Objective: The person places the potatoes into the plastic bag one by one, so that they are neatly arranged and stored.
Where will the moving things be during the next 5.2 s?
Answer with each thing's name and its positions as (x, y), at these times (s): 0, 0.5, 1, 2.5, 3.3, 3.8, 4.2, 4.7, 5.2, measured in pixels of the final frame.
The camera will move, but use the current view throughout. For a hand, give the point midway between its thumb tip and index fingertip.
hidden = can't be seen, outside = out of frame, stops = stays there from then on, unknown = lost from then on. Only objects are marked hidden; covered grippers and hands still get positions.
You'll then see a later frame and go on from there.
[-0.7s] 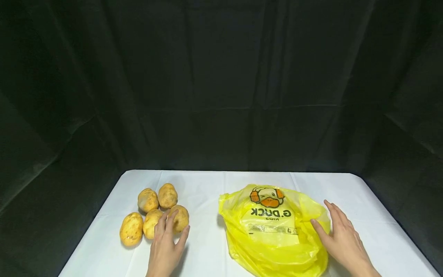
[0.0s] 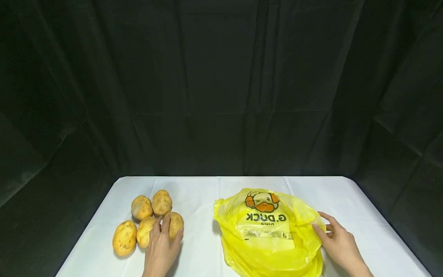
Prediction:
yellow-brown potato: (173, 226) (176, 225) (178, 226) (201, 221) (217, 217) (227, 215) (230, 216) (237, 215) (241, 216)
left hand: (186, 217) (190, 218) (189, 217) (209, 211) (223, 208) (232, 206) (236, 206) (242, 206) (247, 205)

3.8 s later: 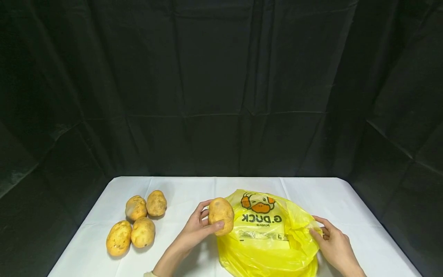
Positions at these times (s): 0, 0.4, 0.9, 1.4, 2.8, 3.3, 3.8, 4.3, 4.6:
yellow-brown potato: (221, 216) (225, 217) (232, 215) (236, 216) (251, 219) (255, 221) (260, 220) (265, 220) (268, 220)
left hand: (227, 206) (232, 207) (238, 206) (242, 206) (256, 210) (260, 210) (265, 210) (268, 211) (272, 210)

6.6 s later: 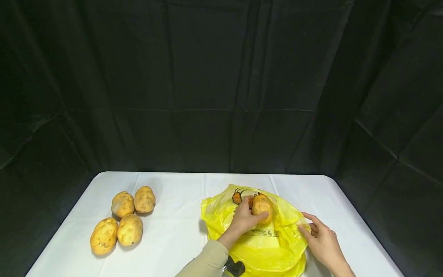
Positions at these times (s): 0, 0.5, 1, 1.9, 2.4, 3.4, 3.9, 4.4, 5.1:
left hand: (266, 202) (266, 201) (263, 203) (251, 208) (244, 211) (227, 207) (215, 206) (210, 208) (197, 214)

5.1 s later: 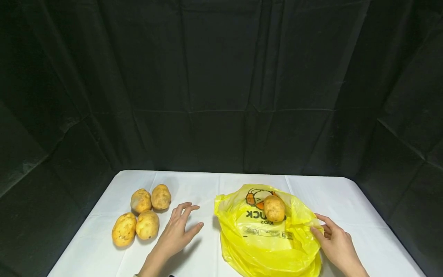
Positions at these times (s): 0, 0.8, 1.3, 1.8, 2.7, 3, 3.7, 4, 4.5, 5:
yellow-brown potato: (147, 225) (147, 225) (147, 225) (147, 225) (147, 225) (148, 224) (154, 223) (157, 224) stops
left hand: (210, 212) (198, 210) (190, 211) (187, 216) (167, 215) (165, 216) (168, 214) (170, 214) stops

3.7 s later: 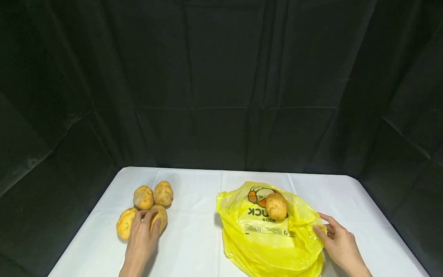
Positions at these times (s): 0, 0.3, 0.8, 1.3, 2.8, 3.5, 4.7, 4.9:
yellow-brown potato: (156, 219) (159, 220) (160, 221) (160, 221) (178, 218) (181, 216) (191, 215) (194, 216)
left hand: (170, 211) (172, 211) (173, 214) (173, 212) (187, 206) (191, 205) (199, 204) (202, 205)

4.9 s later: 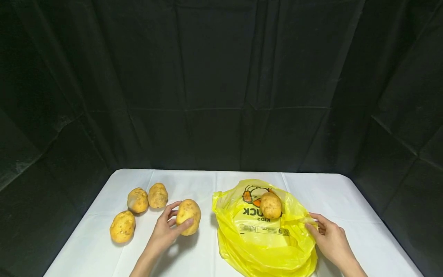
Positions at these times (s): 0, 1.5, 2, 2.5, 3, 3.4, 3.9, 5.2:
yellow-brown potato: (188, 217) (210, 213) (217, 211) (220, 210) (225, 209) (230, 207) (237, 208) (246, 206)
left hand: (197, 206) (218, 202) (225, 201) (228, 200) (232, 198) (236, 197) (244, 198) (254, 196)

